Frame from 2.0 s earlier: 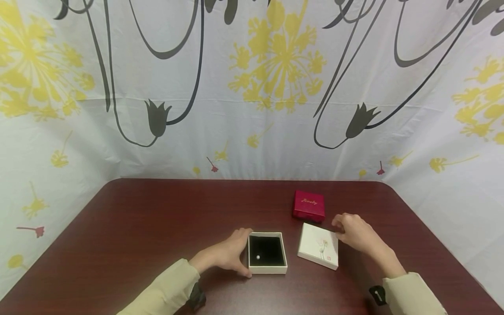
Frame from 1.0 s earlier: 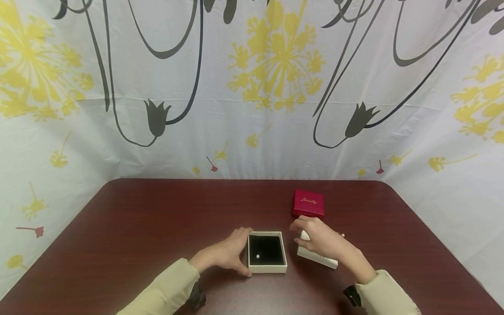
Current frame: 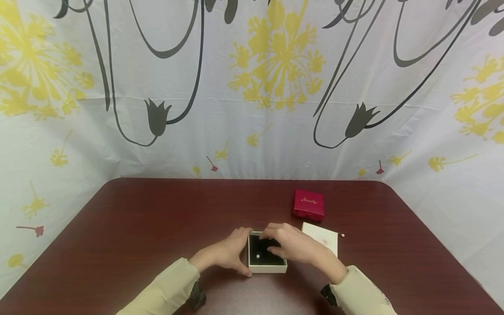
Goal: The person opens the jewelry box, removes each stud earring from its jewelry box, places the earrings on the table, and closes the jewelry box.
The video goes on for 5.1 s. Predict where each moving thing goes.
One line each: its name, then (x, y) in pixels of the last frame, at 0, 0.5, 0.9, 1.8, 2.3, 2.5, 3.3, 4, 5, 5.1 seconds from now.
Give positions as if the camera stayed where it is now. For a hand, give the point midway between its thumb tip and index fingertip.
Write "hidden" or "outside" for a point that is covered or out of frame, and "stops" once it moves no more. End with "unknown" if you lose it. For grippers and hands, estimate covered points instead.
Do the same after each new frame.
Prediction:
pearl stud earring: (258, 256) (258, 256) (258, 256) (258, 257) (259, 256) (259, 255) (260, 253) (265, 245) (294, 231) (296, 231)
right hand: (269, 245) (262, 256) (260, 260) (263, 259) (264, 257) (264, 256) (264, 254) (271, 246) (300, 233) (303, 233)

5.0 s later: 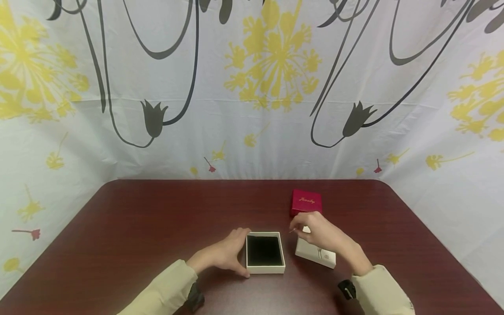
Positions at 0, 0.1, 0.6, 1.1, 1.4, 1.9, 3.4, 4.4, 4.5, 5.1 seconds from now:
pearl stud earring: (291, 231) (294, 231) (307, 228) (320, 226) (325, 225) (333, 225) hidden hidden hidden (344, 239)
right hand: (297, 233) (301, 233) (314, 229) (327, 227) (332, 226) (338, 226) (350, 238) stops

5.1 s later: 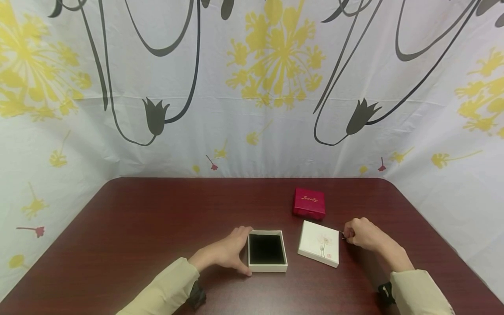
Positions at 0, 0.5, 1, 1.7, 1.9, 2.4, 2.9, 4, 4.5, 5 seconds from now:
white box lid with flower print: (319, 243) (319, 243) (319, 243) (319, 243) (319, 243) (319, 243) (319, 243) (319, 244) (317, 240) (309, 237)
right hand: (353, 239) (353, 240) (350, 235) (330, 228) (325, 230) (321, 238) (320, 244) (322, 242) (319, 239) (311, 236)

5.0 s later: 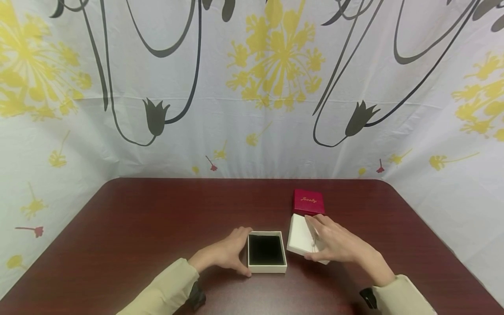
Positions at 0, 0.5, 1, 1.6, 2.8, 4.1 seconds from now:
white box lid with flower print: (308, 238) (298, 237) (287, 237) (277, 243) (269, 246) (267, 247)
right hand: (311, 236) (301, 236) (289, 237) (279, 243) (270, 247) (269, 248)

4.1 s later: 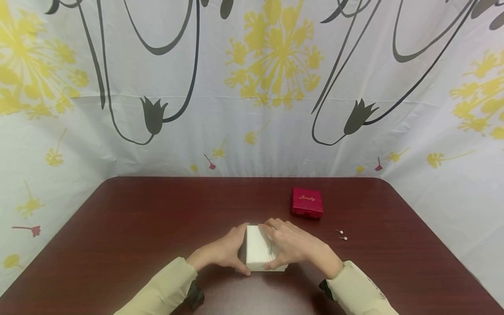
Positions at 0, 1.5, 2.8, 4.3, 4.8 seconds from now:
white jewelry box base with black lining: (265, 259) (265, 259) (265, 259) (263, 244) (255, 229)
white box lid with flower print: (266, 246) (267, 250) (266, 249) (263, 239) (255, 224)
left hand: (256, 248) (258, 252) (256, 252) (256, 243) (249, 228)
right hand: (267, 247) (266, 251) (268, 252) (272, 239) (265, 223)

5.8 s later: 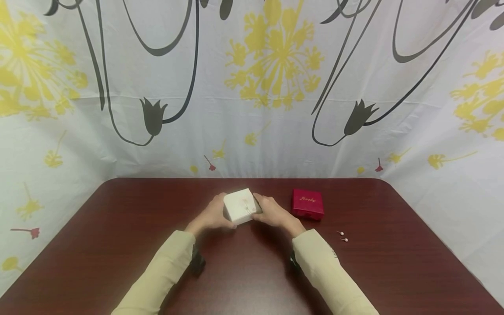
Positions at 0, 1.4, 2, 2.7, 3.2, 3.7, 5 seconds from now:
red jewelry box: (308, 204) (308, 204) (308, 204) (308, 204) (308, 204) (308, 204) (296, 208)
left hand: (237, 212) (231, 208) (238, 202) (269, 194) (288, 199) (298, 205) (292, 210)
right hand: (257, 205) (251, 205) (265, 204) (303, 198) (313, 199) (313, 201) (303, 209)

